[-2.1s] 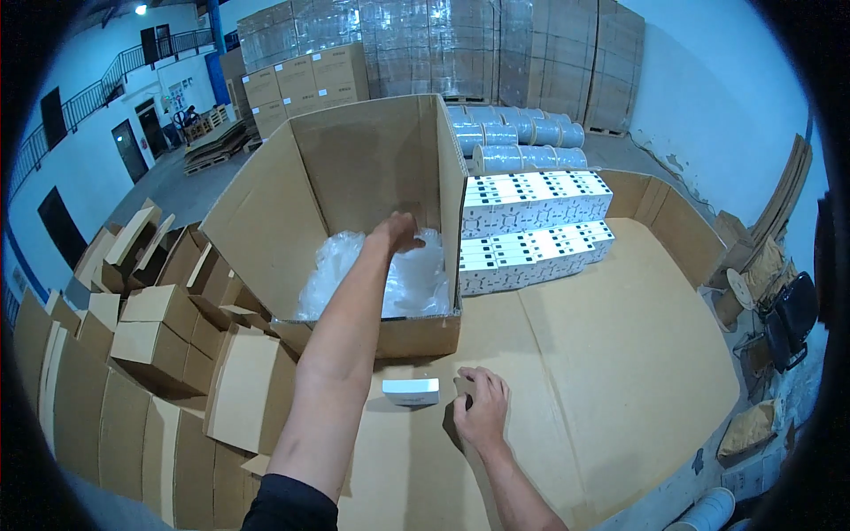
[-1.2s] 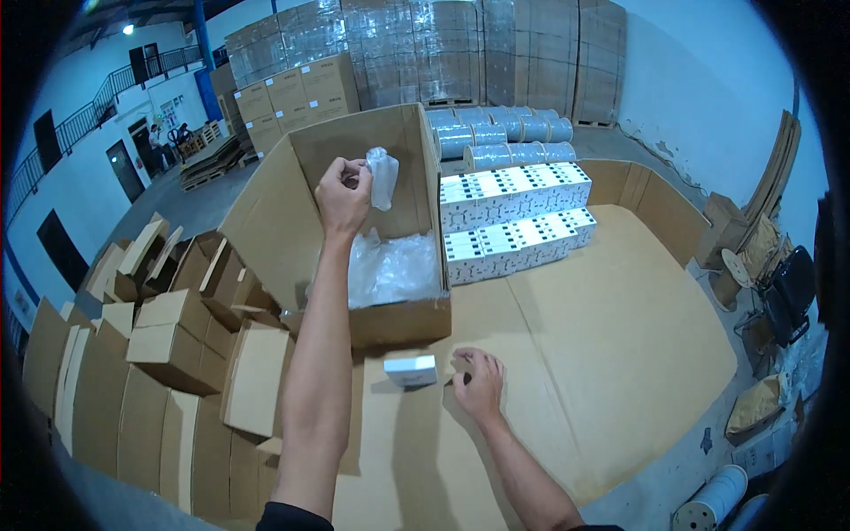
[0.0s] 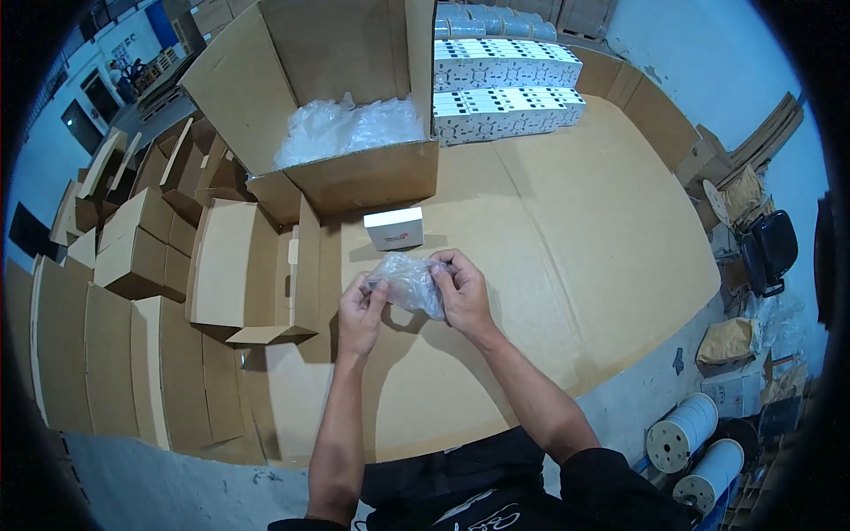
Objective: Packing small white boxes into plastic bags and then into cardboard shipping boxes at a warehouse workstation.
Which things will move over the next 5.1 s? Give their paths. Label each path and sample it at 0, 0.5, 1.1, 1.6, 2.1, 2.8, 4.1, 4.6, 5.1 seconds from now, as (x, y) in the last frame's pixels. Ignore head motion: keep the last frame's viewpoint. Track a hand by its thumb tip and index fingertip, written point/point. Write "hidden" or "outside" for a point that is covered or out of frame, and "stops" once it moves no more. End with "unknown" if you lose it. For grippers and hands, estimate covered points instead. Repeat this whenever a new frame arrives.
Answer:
left hand: (382, 280)/(382, 273) (390, 277)/(366, 241) (381, 283)/(364, 247) (359, 280)/(336, 256) (388, 277)/(387, 290) (430, 304)/(404, 273) (431, 302)/(393, 257) (425, 307)/(392, 265) (416, 300)/(381, 261)
right hand: (432, 266)/(427, 265) (426, 277)/(422, 277) (440, 268)/(444, 249) (442, 263)/(442, 259) (457, 255)/(448, 260) (440, 261)/(440, 251) (404, 288)/(386, 268) (402, 264)/(395, 259) (426, 236)/(421, 200)

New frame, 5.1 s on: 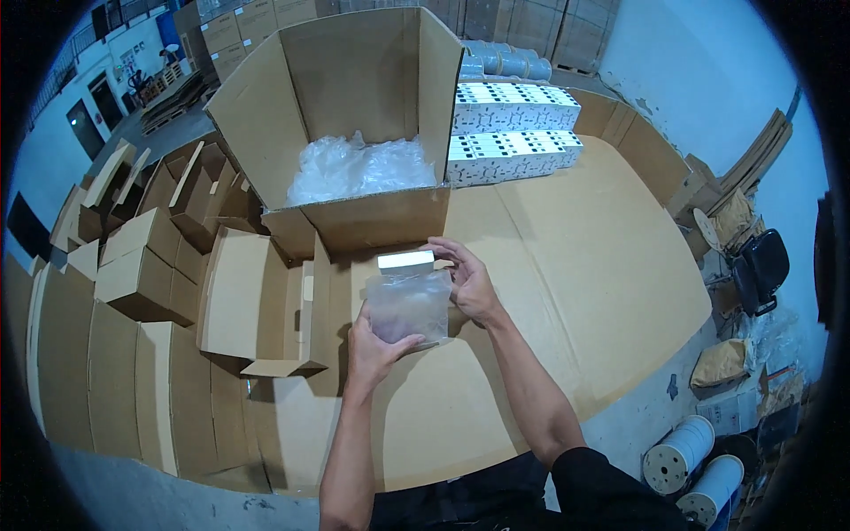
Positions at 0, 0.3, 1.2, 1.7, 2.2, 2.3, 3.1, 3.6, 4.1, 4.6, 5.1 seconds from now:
small white box: (406, 265) (424, 258) (425, 267) (419, 287) (403, 299) (398, 292) (408, 295) stops
clear plastic bag: (409, 308) (408, 311) (412, 317) (412, 322) (412, 330) (411, 323) (409, 304) (411, 305) (409, 294) stops
left hand: (423, 337)/(390, 299) (421, 339)/(390, 302) (416, 343)/(391, 306) (423, 344)/(399, 307) (388, 306)/(389, 302) (383, 300)/(384, 296) (370, 277)/(377, 267) (370, 278)/(381, 272) (366, 280)/(380, 272) (382, 284)/(370, 257) (387, 294)/(389, 286)
right hand: (433, 276)/(430, 241) (436, 265)/(437, 243) (454, 260)/(462, 255) (443, 269)/(452, 267) (428, 278)/(426, 273) (421, 286)/(416, 283) (438, 266)/(422, 256) (433, 269)/(418, 262) (440, 269)/(421, 264) (422, 286)/(417, 262) (422, 290)/(416, 284)

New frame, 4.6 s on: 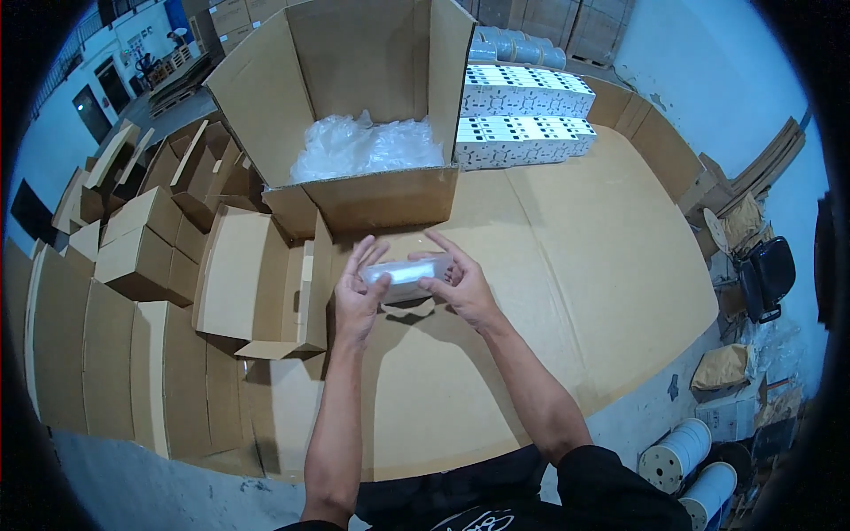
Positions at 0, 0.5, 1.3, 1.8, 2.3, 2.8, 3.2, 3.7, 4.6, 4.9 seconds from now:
small white box: (408, 281) (410, 284) (412, 283) (414, 282) (403, 280) (354, 224) (289, 209) (291, 224) stops
clear plastic bag: (408, 276) (410, 279) (412, 277) (414, 279) (403, 278) (354, 221) (289, 206) (289, 221) stops
left hand: (385, 265)/(374, 237) (390, 276)/(392, 268) (387, 265)/(376, 277) (404, 283)/(398, 271) (402, 280)/(386, 257) (408, 369)/(381, 334) unknown
right hand: (426, 269)/(421, 244) (426, 274)/(420, 267) (422, 288)/(415, 272) (420, 280)/(414, 265) (421, 278)/(416, 264) (397, 226)/(392, 209) (326, 202)/(324, 184) (312, 216)/(313, 209) (385, 235)/(384, 223) (500, 219)/(497, 213)

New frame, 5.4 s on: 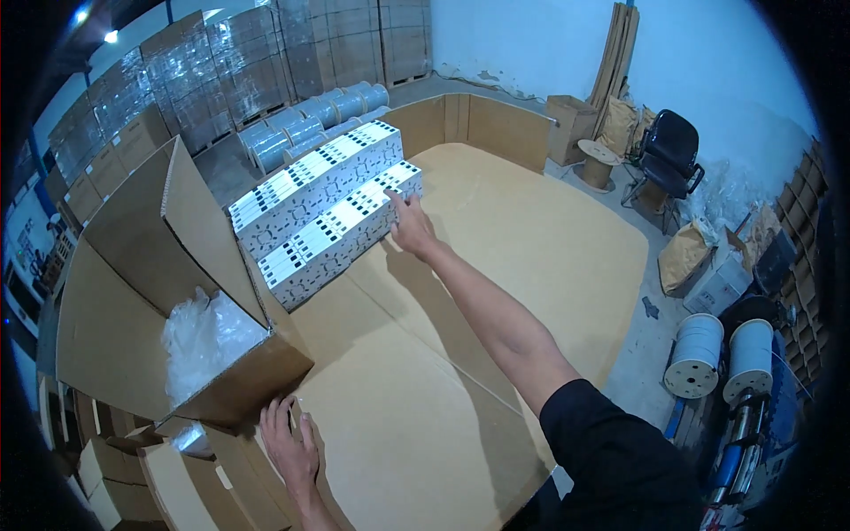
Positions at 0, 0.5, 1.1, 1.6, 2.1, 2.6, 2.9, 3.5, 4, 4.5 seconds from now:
small white box: (390, 204) (395, 225) (363, 351) (301, 441) (292, 427) (290, 431) (285, 436) stops
clear plastic bag: hidden hidden hidden hidden hidden hidden hidden hidden (217, 268) (188, 333)
left hand: (304, 419)/(290, 402) (303, 419)/(289, 402) (309, 431)/(294, 417) (277, 444)/(287, 432) (292, 439)/(267, 420) (294, 437)/(265, 422) (264, 451)/(243, 435) (235, 288)/(231, 272) (215, 272)/(210, 268) (178, 353)/(160, 330)
right hand: (395, 228)/(388, 195) (408, 231)/(402, 211) (376, 351)/(370, 331) (317, 432)/(311, 419) (326, 411)/(321, 390) (335, 414)/(322, 391) (354, 409)/(341, 396) (357, 416)/(349, 406) (352, 418)/(344, 406) (348, 406)/(347, 397)

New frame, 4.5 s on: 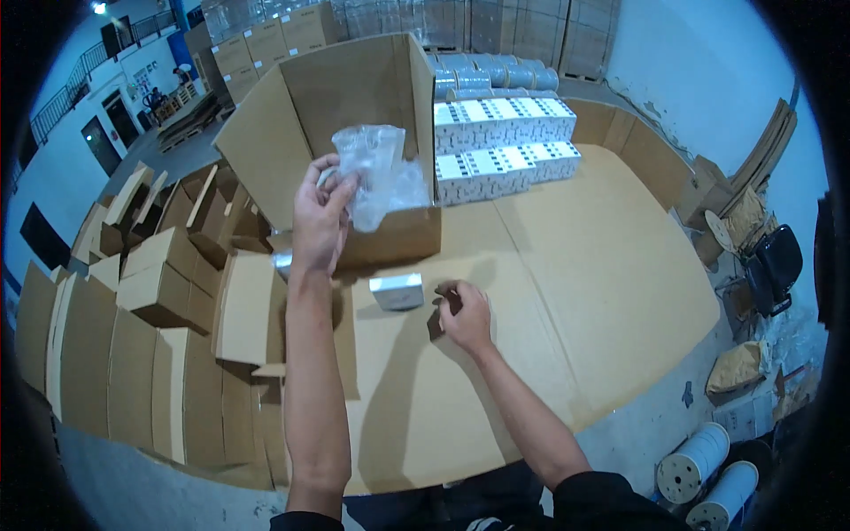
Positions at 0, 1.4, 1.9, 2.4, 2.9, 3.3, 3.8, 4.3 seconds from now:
clear plastic bag: (371, 170) (404, 350) (396, 330) (397, 335) (421, 350) (417, 352) (407, 348) (416, 346)
left hand: (354, 179)/(343, 158) (406, 342)/(379, 321) (406, 340)/(390, 327) (367, 324)/(375, 325) (394, 334)/(395, 335) (383, 328)/(385, 324) (383, 328)/(383, 327) (413, 359)/(398, 330)
right hand: (441, 303)/(444, 296) (428, 341)/(426, 326) (431, 316)/(441, 293) (421, 336)/(425, 332) (425, 326)/(427, 316) (427, 324)/(426, 328) (427, 326)/(428, 338) (457, 298)/(455, 292)

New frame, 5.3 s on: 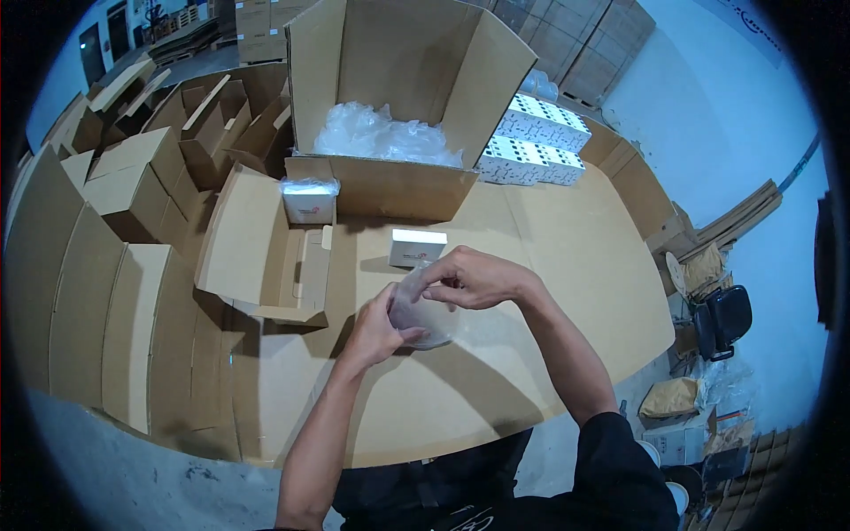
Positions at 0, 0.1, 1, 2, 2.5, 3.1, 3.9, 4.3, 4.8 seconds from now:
small white box: (418, 248) (418, 248) (461, 221) (426, 264) (421, 257) (408, 265) (413, 293) (416, 299) (412, 290)
clear plastic bag: (424, 308) (417, 303) (415, 289) (412, 307) (403, 299) (408, 305) (415, 301) (415, 294) (417, 284)
left hand: (425, 331)/(409, 295) (422, 333)/(407, 292) (417, 320)/(403, 282) (422, 315)/(406, 281) (416, 307)/(405, 284) (401, 278)/(399, 273) (388, 266)/(395, 252) (400, 276)/(404, 268) (393, 272)/(402, 268)
right hand: (432, 294)/(414, 293) (431, 282)/(411, 280) (476, 235)/(481, 222) (447, 251)/(456, 241) (451, 246)/(460, 245) (442, 264)/(441, 247) (451, 271)/(447, 266) stops

